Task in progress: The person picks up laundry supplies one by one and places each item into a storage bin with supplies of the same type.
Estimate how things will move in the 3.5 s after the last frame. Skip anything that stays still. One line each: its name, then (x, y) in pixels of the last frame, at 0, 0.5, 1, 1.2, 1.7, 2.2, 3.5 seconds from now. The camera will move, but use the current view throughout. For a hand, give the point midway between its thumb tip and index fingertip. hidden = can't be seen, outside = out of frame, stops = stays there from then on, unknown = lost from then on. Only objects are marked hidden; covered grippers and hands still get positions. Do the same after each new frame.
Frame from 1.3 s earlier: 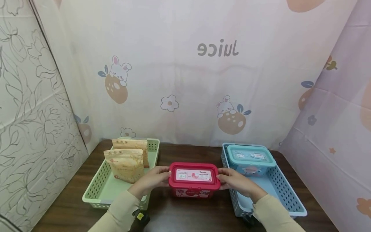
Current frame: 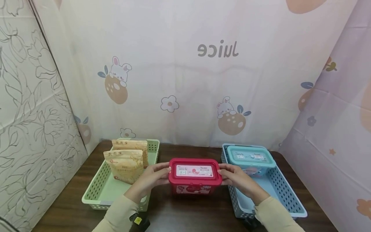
red laundry pod box: (195, 175) (196, 171) (198, 168) (198, 167) (200, 166) (207, 167) (238, 169)
left hand: (176, 166) (176, 162) (176, 158) (177, 158) (179, 157) (185, 157) (216, 161)
right hand: (223, 168) (227, 163) (229, 160) (230, 159) (233, 159) (239, 159) (270, 162)

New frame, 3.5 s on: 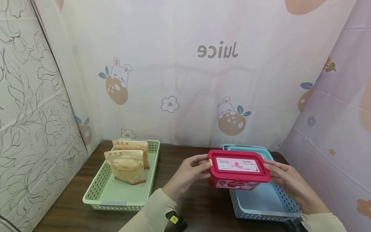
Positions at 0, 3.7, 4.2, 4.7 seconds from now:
red laundry pod box: (238, 169) (265, 183) (263, 183) hidden
left hand: (216, 161) (248, 178) (247, 179) unknown

